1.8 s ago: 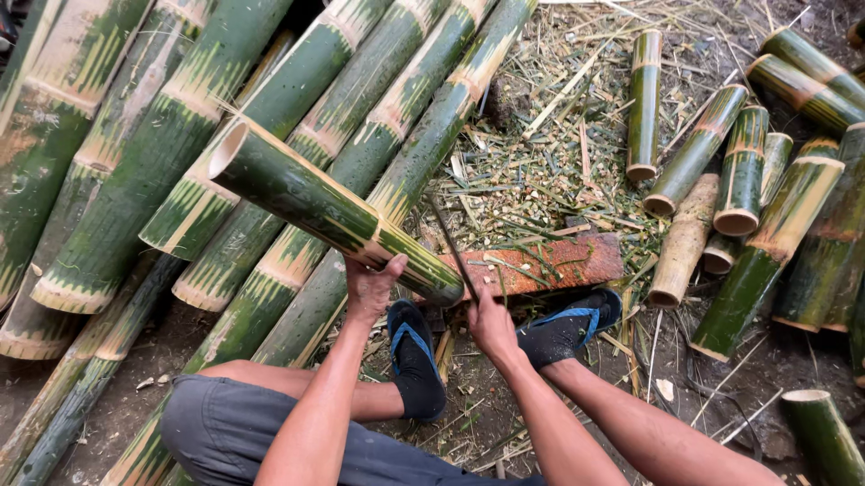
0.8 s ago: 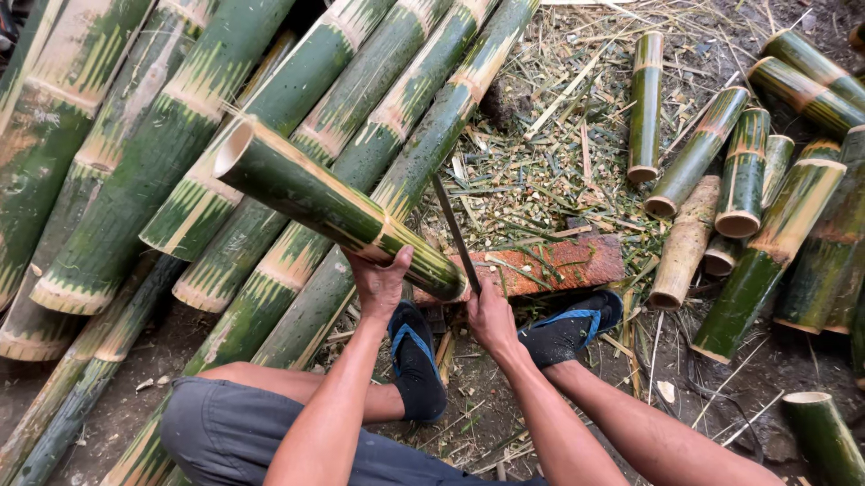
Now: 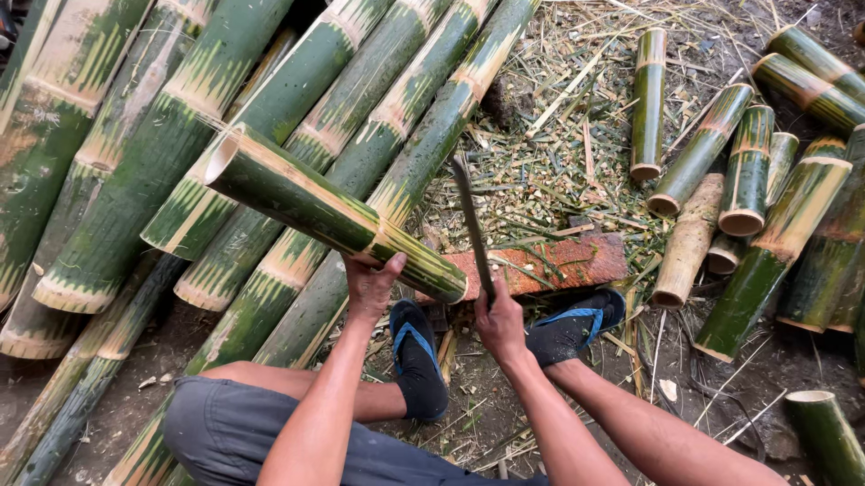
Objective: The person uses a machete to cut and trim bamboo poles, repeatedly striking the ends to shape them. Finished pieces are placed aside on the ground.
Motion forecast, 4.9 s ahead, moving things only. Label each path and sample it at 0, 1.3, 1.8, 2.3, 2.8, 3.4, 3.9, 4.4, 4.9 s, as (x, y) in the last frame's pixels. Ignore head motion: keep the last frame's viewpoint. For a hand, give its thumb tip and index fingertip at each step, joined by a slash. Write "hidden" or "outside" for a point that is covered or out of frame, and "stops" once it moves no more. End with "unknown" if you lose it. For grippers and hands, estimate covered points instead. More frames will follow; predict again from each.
dark machete: (474, 236) (491, 228) (479, 235) (484, 233) (472, 235) (475, 238) (476, 239) (471, 276) (509, 231)
left hand: (402, 260)/(366, 227) (400, 248)/(353, 235) (403, 244)/(353, 232) (395, 251)/(350, 229) (398, 254)/(349, 230) (397, 257)/(365, 230) (395, 260)/(369, 228) (379, 253)/(340, 219) (393, 248)/(344, 223)
right hand: (484, 292)/(487, 290) (488, 296)/(499, 295) (483, 296)/(490, 293) (489, 300)/(497, 299) (482, 301)/(488, 302) (483, 298)/(488, 298) (488, 298)/(489, 296) (482, 324)/(493, 321) (498, 302)/(509, 300)

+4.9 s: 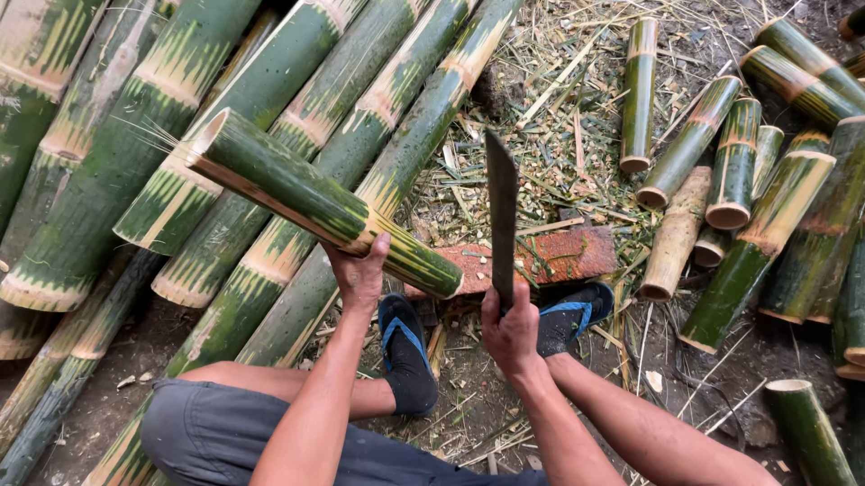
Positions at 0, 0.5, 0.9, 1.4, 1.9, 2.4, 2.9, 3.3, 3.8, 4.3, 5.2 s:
dark machete: (503, 223) (475, 222) (468, 227) (457, 241) (465, 265) (460, 249) (461, 234) (474, 228) (465, 257) (461, 249) (473, 224)
left hand: (385, 240)/(335, 213) (393, 238)/(340, 212) (394, 247)/(359, 216) (396, 249)/(363, 217) (395, 248)/(349, 215) (400, 245)/(352, 215) (393, 251)/(364, 224) (393, 254)/(361, 223) (391, 246)/(340, 219) (401, 248)/(337, 221) (391, 256)/(363, 230)
right hand: (492, 295)/(502, 293) (484, 289)/(492, 290) (487, 293)/(492, 292) (474, 294)/(482, 292) (477, 312)/(488, 310) (477, 300)/(481, 297) (476, 293)/(478, 297) (479, 288)/(488, 287) (475, 308)/(487, 306) (471, 295)/(481, 291) (479, 284)/(484, 286)

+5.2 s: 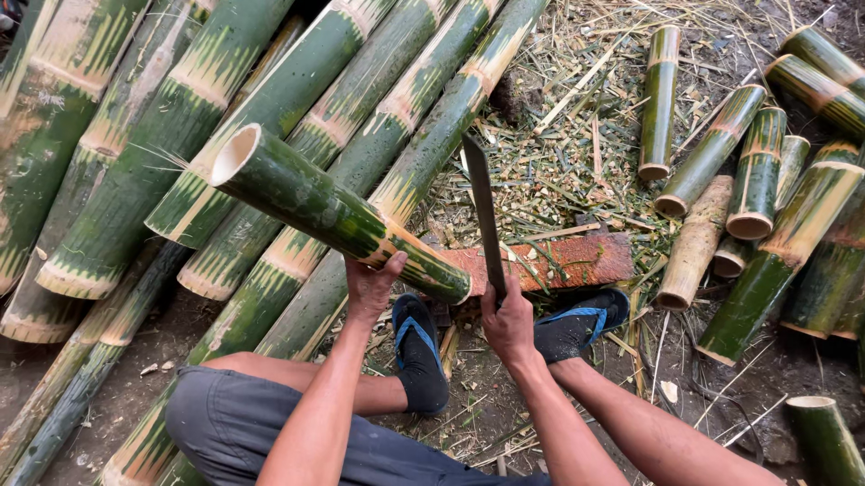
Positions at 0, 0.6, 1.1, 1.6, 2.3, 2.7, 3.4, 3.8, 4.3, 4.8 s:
short green bamboo tube: (341, 219) (337, 215) (347, 217) (348, 217) (355, 236) (445, 272) (495, 163) (377, 213) (360, 206) (356, 214)
dark machete: (485, 224) (476, 258) (479, 255) (477, 259) (483, 274) (484, 241) (498, 271) (502, 277) (483, 262) (479, 256)
left hand: (403, 254)/(376, 227) (404, 249)/(358, 216) (414, 253)/(374, 225) (412, 260)/(387, 229) (389, 248)/(364, 233) (444, 285)/(443, 291) (491, 247)/(449, 185) (436, 240)/(379, 214) (417, 237)/(367, 217) (417, 244)/(372, 220)
right hand: (489, 284)/(495, 286) (486, 306)/(496, 303) (486, 299)/(496, 293) (487, 301)/(496, 295) (486, 316)/(499, 317) (489, 313)/(491, 312) (491, 308)/(498, 305) (508, 324)/(517, 319) (496, 307)/(504, 302) (497, 307)/(503, 300)

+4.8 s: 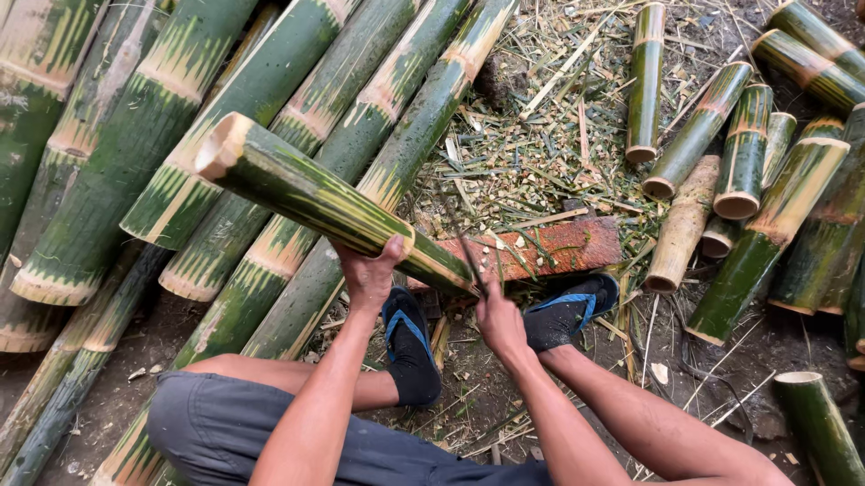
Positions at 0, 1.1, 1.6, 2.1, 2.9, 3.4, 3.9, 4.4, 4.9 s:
short green bamboo tube: (337, 211) (342, 212) (319, 210) (327, 207) (342, 207) (334, 211) (317, 217) (323, 211) (323, 220)
dark machete: (465, 250) (467, 256) (491, 202) (468, 210) (457, 246) (461, 253) (489, 203) (470, 205) (471, 214)
left hand: (401, 240)/(353, 216) (396, 255)/(363, 218) (391, 248)/(353, 219) (401, 251)/(365, 221) (408, 260)/(382, 225) (395, 271)/(362, 221) (396, 251)/(368, 225) (399, 253)/(379, 227) (396, 260)/(380, 236)
right hand: (485, 300)/(491, 293) (484, 300)/(492, 294) (489, 280)/(500, 279) (478, 280)/(485, 279) (474, 288)/(480, 280) (478, 300)/(486, 293) (489, 281)/(499, 278) (483, 276)/(488, 276) (484, 278)/(491, 269)

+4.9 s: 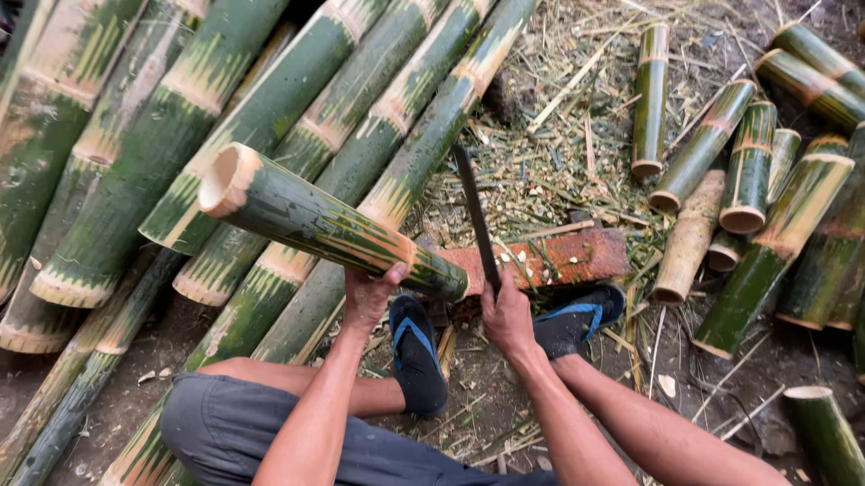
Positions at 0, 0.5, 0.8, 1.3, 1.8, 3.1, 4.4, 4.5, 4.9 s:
short green bamboo tube: (334, 228) (333, 224) (331, 222) (332, 230) (332, 229) (331, 218) (337, 223) (342, 220) (357, 202)
dark machete: (477, 224) (472, 267) (481, 209) (473, 224) (474, 229) (475, 233) (477, 229) (464, 255) (470, 235)
left hand: (404, 267)/(388, 244) (396, 263)/(351, 229) (404, 259)/(365, 236) (402, 262)/(372, 238) (402, 268)/(378, 241) (401, 255)/(356, 224) (403, 267)/(386, 238) (410, 270)/(390, 233) (420, 243)/(377, 221)
right hand: (489, 287)/(496, 279) (481, 314)/(492, 312) (489, 285)/(496, 285) (489, 290)/(496, 286) (491, 293)/(497, 287) (486, 296)/(494, 296) (489, 289)/(495, 290) (485, 306)/(492, 292) (484, 300)/(491, 298)

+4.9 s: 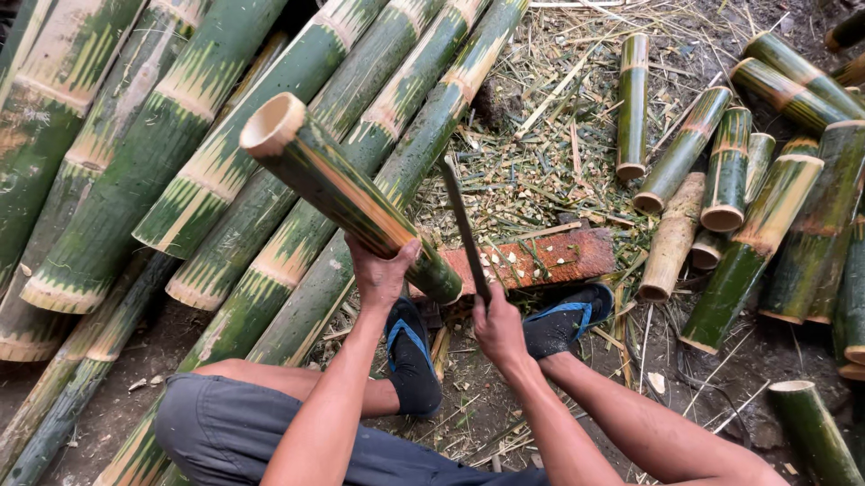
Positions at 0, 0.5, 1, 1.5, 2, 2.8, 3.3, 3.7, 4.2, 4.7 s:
short green bamboo tube: (353, 203) (337, 214) (325, 215) (328, 217) (330, 216) (322, 226) (327, 229) (323, 225) (318, 226) (325, 230)
dark machete: (466, 235) (469, 267) (471, 234) (478, 232) (475, 229) (486, 222) (481, 220) (464, 225) (460, 262) (477, 228)
left hand: (416, 243)/(373, 222) (399, 255)/(353, 222) (396, 243)/(342, 227) (395, 252)/(349, 221) (397, 252)/(357, 222) (392, 250)/(334, 229) (394, 258)/(363, 234) (395, 266)/(377, 241) (377, 257)/(337, 224) (395, 257)/(365, 233)

